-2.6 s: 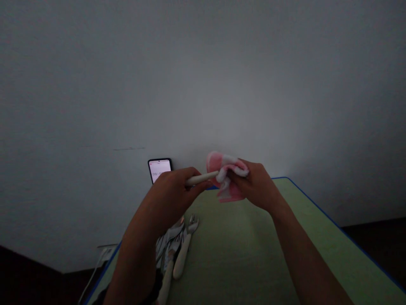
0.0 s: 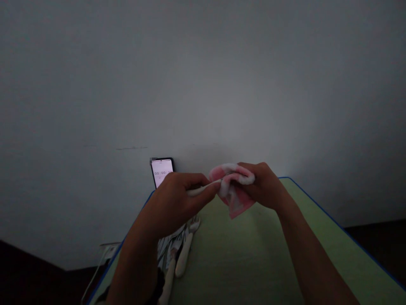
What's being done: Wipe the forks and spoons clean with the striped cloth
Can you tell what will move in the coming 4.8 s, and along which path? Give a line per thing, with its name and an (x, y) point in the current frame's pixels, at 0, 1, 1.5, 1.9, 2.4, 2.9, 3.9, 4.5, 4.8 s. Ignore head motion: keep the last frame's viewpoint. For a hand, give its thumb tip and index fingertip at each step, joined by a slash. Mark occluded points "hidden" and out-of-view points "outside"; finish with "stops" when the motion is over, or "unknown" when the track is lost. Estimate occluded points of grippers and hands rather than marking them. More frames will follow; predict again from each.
white-handled fork: (210, 186) (216, 181) (218, 182) (216, 183) (218, 188) (218, 191) (218, 197) (219, 177) (215, 179)
pink and white striped cloth: (233, 186) (232, 179) (232, 180) (230, 178) (232, 184) (232, 186) (238, 191) (242, 175) (239, 176)
left hand: (219, 187)/(215, 199) (225, 187)/(217, 195) (227, 189)/(221, 195) (226, 189)/(222, 190) (229, 189)/(224, 203) (228, 186)/(224, 210) (226, 203)/(223, 213) (221, 184)/(220, 197) (216, 186)/(211, 198)
right hand: (234, 181)/(229, 183) (233, 177)/(225, 173) (231, 180)/(227, 173) (234, 181)/(226, 176) (234, 184)/(227, 176) (230, 177)/(224, 170) (232, 187)/(227, 180) (242, 165)/(237, 166) (239, 165)/(234, 166)

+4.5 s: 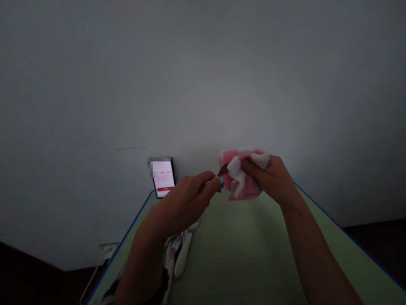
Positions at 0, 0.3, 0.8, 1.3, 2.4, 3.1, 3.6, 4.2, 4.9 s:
white-handled fork: (218, 176) (214, 178) (209, 186) (213, 178) hidden (200, 171) (200, 172) (211, 176) (212, 172)
pink and white striped cloth: (242, 174) (238, 174) (235, 177) (233, 183) (224, 219) (220, 181) (215, 197) (224, 212) (229, 215)
left hand: (220, 182)/(220, 196) (215, 185)/(211, 197) (212, 175)/(211, 179) (211, 172)/(210, 170) (209, 184)/(203, 202) (199, 163)/(200, 179) (196, 164)/(196, 177) (210, 165)/(205, 182) (220, 176)/(218, 194)
right hand: (241, 164)/(236, 165) (238, 163)/(234, 165) (241, 164)/(237, 162) (235, 172)/(225, 175) (209, 198)/(217, 206) (221, 164)/(216, 172) (212, 174)/(218, 190) (214, 205)/(215, 199) (215, 190)/(221, 203)

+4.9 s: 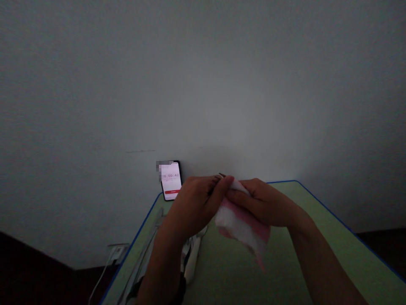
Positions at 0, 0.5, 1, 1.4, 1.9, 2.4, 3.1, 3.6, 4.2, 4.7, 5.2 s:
white-handled fork: (223, 177) (218, 172) (189, 160) (218, 160) (232, 180) (237, 189) (216, 186) (226, 190) (213, 192) (230, 194) (235, 194)
pink and white striped cloth: (242, 221) (240, 210) (246, 162) (254, 171) (249, 175) (242, 174) (231, 173) (243, 175) (239, 173) (252, 167) (255, 163)
left hand: (231, 181)/(229, 199) (214, 165)/(214, 169) (198, 154)/(196, 156) (220, 163)/(223, 169) (236, 187)/(237, 174) (244, 193)/(239, 178) (226, 189)/(228, 186) (239, 196)/(241, 200) (233, 186)/(224, 205) (245, 197)/(238, 198) (246, 182)/(248, 184)
right hand: (227, 195)/(233, 208) (231, 189)/(230, 196) (269, 146)/(252, 146) (267, 161)/(258, 158) (258, 166)/(239, 169) unknown

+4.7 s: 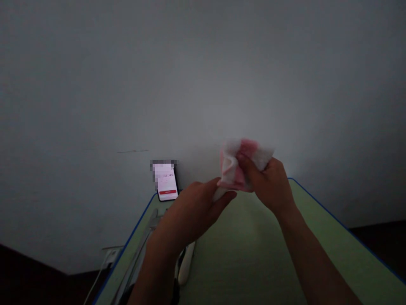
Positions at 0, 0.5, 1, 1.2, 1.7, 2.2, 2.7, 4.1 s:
white-handled fork: (221, 192) (223, 192) (212, 193) (213, 194) (206, 191) (209, 190) (212, 188) (208, 182)
pink and white striped cloth: (242, 164) (245, 160) (242, 185) (243, 192) (238, 185) (239, 182) (236, 185) (233, 182)
left hand: (235, 195)/(229, 196) (234, 180)/(237, 182) (211, 174)/(220, 192) (214, 179)/(218, 191) (221, 188)/(215, 200) (225, 188)/(213, 206) (224, 188)/(215, 204) (216, 187)/(211, 183)
right hand: (242, 158)/(244, 172) (252, 151)/(239, 168) (238, 176)/(230, 173) (237, 184)/(229, 183) (233, 180)/(227, 178) (234, 176)/(229, 174) (236, 179)/(223, 175) (231, 174)/(229, 175)

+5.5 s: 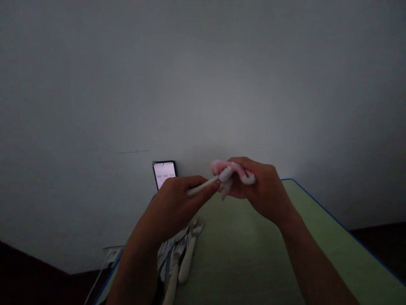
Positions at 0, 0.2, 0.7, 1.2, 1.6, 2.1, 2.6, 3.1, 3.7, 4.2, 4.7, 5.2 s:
white-handled fork: (209, 183) (217, 180) (211, 184) (216, 184) (214, 185) (215, 185) (215, 185) (223, 176) (214, 173) (207, 182) (217, 179) (216, 192)
pink and white striped cloth: (231, 178) (236, 172) (238, 181) (239, 180) (241, 183) (240, 181) (241, 183) (245, 164) (239, 170) (235, 173) (222, 214) (236, 217)
left hand: (219, 187)/(211, 202) (223, 188)/(219, 191) (219, 190)/(211, 205) (224, 188)/(213, 207) (223, 189)/(212, 206) (224, 188)/(213, 206) (224, 191)/(210, 208) (229, 184)/(226, 199) (215, 179)/(215, 180) (210, 173)/(207, 172) (217, 175)/(214, 171) (217, 195)/(214, 204)
right hand: (234, 177)/(224, 169) (236, 173)/(230, 163) (243, 178)/(231, 171) (243, 176)/(233, 173) (243, 176)/(231, 170) (237, 177)/(230, 171) (241, 179)/(225, 168) (250, 154)/(244, 157) (249, 158)/(240, 158) (243, 161)/(239, 158) (218, 200)/(210, 195) (225, 198)/(228, 190)

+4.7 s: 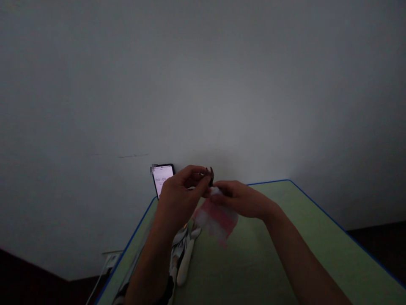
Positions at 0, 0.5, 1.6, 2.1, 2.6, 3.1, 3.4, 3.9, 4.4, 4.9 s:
white-handled fork: (211, 182) (210, 195) hidden (211, 184) (216, 192) (218, 192) (219, 192) (220, 191) (226, 196) (217, 194)
pink and white striped cloth: (216, 216) (230, 219) (233, 219) (228, 197) (236, 218) (235, 221) (235, 218) (251, 215) (255, 218) (235, 216)
left hand: (210, 178)/(209, 175) (211, 198)/(209, 207) (220, 191)/(213, 211) (208, 182)/(209, 199) (218, 185)/(211, 202) (221, 191)/(212, 211) (221, 190)/(215, 206) (208, 186)/(204, 198) (213, 206)/(216, 188) (221, 207)/(223, 189)
right hand: (212, 203)/(205, 198) (219, 200)/(223, 193) (218, 203)/(222, 209) (224, 187)/(222, 192) (223, 200)/(230, 205) (220, 199)/(230, 207) (221, 197)/(227, 204) (237, 203)/(236, 204) (236, 199)/(238, 207) (224, 197)/(229, 203)

